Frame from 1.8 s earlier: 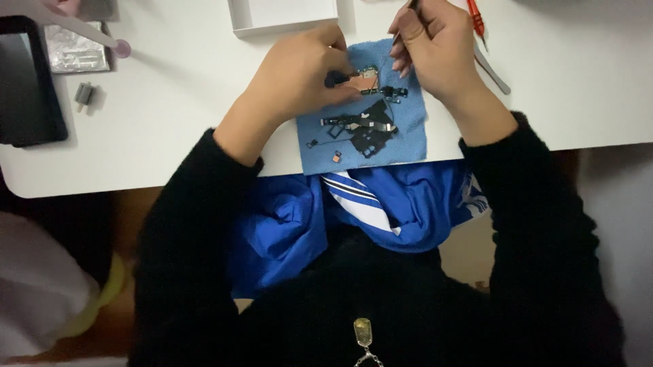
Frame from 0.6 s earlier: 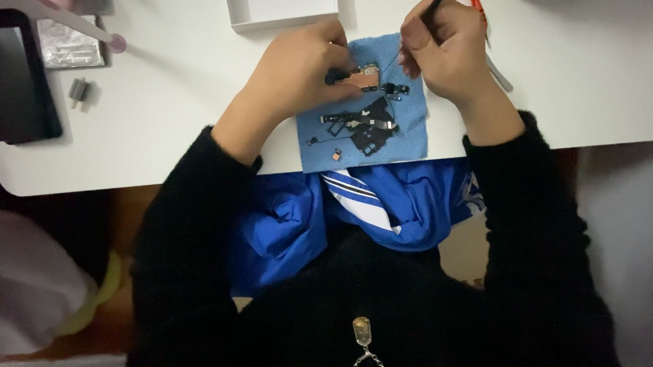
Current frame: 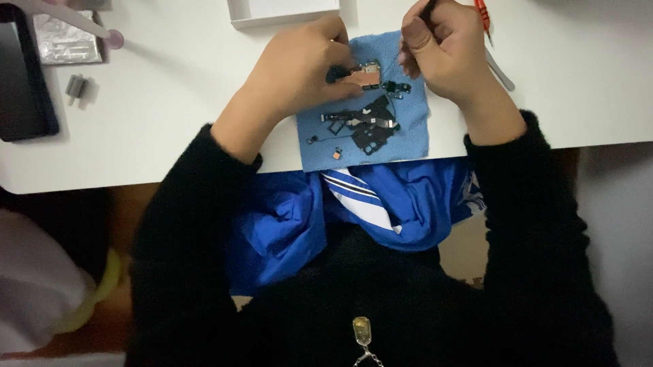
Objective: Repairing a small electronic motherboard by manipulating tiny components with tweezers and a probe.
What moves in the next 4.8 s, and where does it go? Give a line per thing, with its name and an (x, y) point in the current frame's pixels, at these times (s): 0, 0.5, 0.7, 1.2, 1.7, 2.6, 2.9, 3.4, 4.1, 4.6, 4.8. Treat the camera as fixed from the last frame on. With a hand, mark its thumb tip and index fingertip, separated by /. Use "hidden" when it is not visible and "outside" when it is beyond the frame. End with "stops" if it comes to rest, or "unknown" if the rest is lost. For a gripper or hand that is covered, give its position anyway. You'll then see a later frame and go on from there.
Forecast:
black-handled needle probe: (422, 16) (418, 20) (422, 19) (417, 24) (414, 28) (414, 31) (423, 51) (418, 51) (413, 76) (356, 159) (357, 157)
left hand: (359, 91)/(344, 67) (362, 93)/(342, 68) (362, 92)/(341, 69) (346, 91)/(344, 66) (347, 93)/(346, 63) (338, 97)/(346, 64) stops
right hand: (403, 31)/(402, 34) (400, 37)/(398, 40) (404, 33)/(402, 37) (396, 41)/(394, 42) (391, 49)/(388, 48) (393, 52)/(387, 50) (382, 85)/(382, 80) (378, 82)/(374, 77) (374, 101)/(380, 87) (335, 133)/(349, 128) (338, 131)/(344, 123)

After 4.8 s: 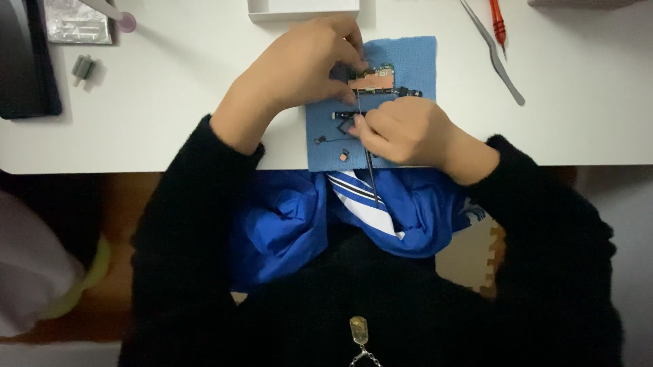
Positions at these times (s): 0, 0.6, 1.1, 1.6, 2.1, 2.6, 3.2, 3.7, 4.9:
black-handled needle probe: (368, 158) (367, 157) (369, 156) (399, 137) (417, 115) (418, 106) (420, 102) (421, 109) (496, 28)
left hand: (350, 100)/(362, 66) (350, 102)/(360, 72) (351, 102)/(360, 65) (347, 104)/(361, 70) (351, 103)/(359, 71) (351, 102)/(361, 73) (351, 100)/(358, 72) (352, 101)/(355, 77) (368, 94)/(367, 64)
right hand: (350, 131)/(358, 123) (349, 129)/(356, 121) (351, 154)/(359, 136) (370, 127)/(365, 108) (382, 112)/(377, 92) (384, 104)/(375, 84) (383, 106)/(372, 81) (383, 102)/(380, 99) (458, 24)/(446, 33)

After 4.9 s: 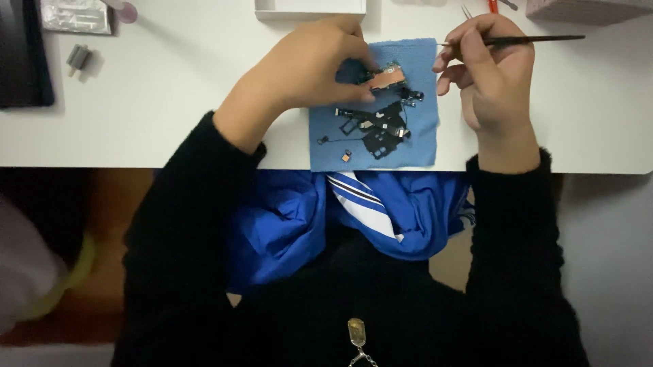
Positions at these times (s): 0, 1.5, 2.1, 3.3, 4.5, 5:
black-handled needle probe: (500, 41) (470, 38) (489, 29) (495, 43) (525, 38) (523, 36)
motherboard with copper foil: (384, 77) (375, 82) (373, 82) outside stops
left hand: (372, 99)/(372, 69) (354, 98)/(362, 61) (365, 105)/(360, 59) outside (405, 96)/(400, 81) (393, 96)/(397, 76)
right hand: (464, 35)/(451, 42) (428, 42)/(419, 56) (463, 17)/(447, 42) (477, 22)/(455, 31) (514, 23)/(470, 2) (514, 19)/(466, 9)

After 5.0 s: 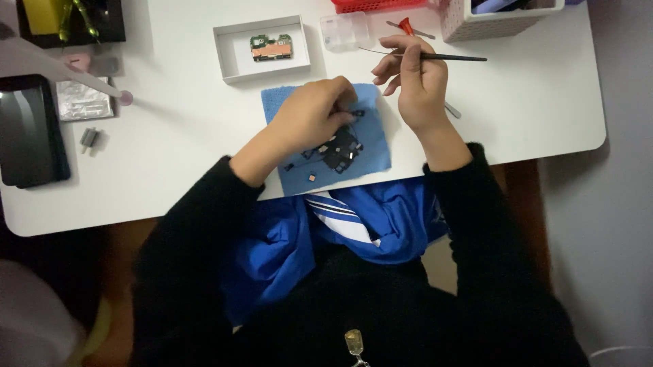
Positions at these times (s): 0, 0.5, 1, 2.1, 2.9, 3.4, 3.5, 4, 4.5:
black-handled needle probe: (428, 56) (387, 95) (390, 93) (417, 94) (406, 92) (406, 93) (407, 93) (406, 95) (397, 103)
small circuit board with thin wire: (355, 113) (351, 106) (334, 60) (329, 86) stops
left hand: (348, 120)/(347, 104) (341, 116)/(339, 106) (330, 72)/(329, 65) (326, 92)/(332, 85) (326, 101)/(331, 83) stops
right hand: (413, 45)/(383, 45) (357, 97)/(365, 91) (360, 95)/(368, 88) (371, 96)/(369, 95) (371, 67)/(361, 101) (373, 66)/(362, 99) (374, 68)/(363, 99) (373, 70)/(363, 103) (357, 83)/(355, 93)

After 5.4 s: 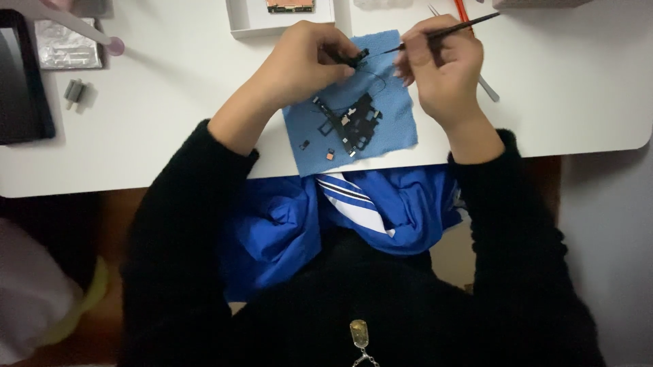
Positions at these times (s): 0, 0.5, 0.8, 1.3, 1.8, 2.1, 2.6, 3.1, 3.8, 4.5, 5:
black-handled needle probe: (436, 34) (426, 33) (420, 39) (404, 47) (443, 27) (451, 24) (450, 23) (442, 26) (445, 23) (446, 24) (452, 22)
small circuit board with thin wire: (357, 58) (358, 57) (366, 44) (363, 44) (346, 45) (348, 48) stops
left hand: (352, 72)/(358, 55) (355, 72)/(357, 57) (364, 61)/(367, 46) (358, 55)/(370, 6) (354, 50)/(370, 31) (358, 53)/(370, 34) (354, 57)/(372, 33) (355, 58)/(373, 30) (357, 57)/(371, 32) (355, 57)/(369, 30) (356, 55)/(367, 28)
right hand: (405, 41)/(406, 38) (434, 22)/(418, 24) (425, 39)/(412, 31) (408, 55)/(396, 39) (467, 24)/(448, 19) (488, 9)/(464, 14) (484, 12)/(464, 13) (472, 15)/(451, 14) (479, 12)/(462, 9) (482, 10)/(460, 10) (488, 8)/(471, 7)

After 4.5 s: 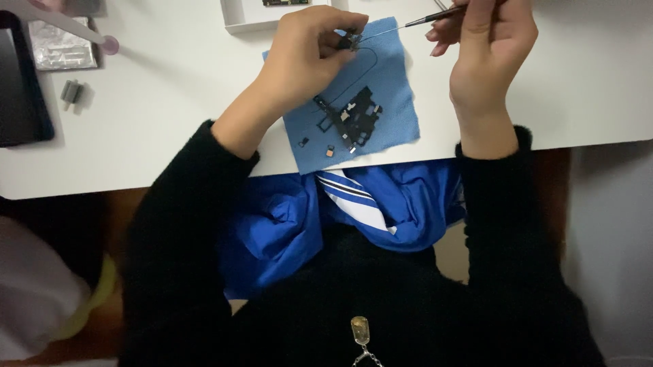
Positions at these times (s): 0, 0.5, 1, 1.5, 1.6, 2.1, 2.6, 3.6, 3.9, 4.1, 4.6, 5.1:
black-handled needle probe: (445, 14) (451, 12) (448, 12) (453, 11) (449, 14) (442, 18) (450, 32) (467, 17) (464, 16) (461, 17) (458, 17) (455, 17)
left hand: (352, 50)/(365, 23) (352, 49)/(363, 20) (349, 51)/(362, 17) (350, 52)/(364, 21) (351, 54)/(363, 20) (354, 50)/(364, 22) (360, 61)/(362, 20) stops
right hand: outside outside outside outside outside (477, 9)/(458, 7) (467, 34)/(451, 22) (503, 13)/(488, 2) (502, 8)/outside (497, 11)/(479, 3) (502, 13)/outside (508, 13)/outside

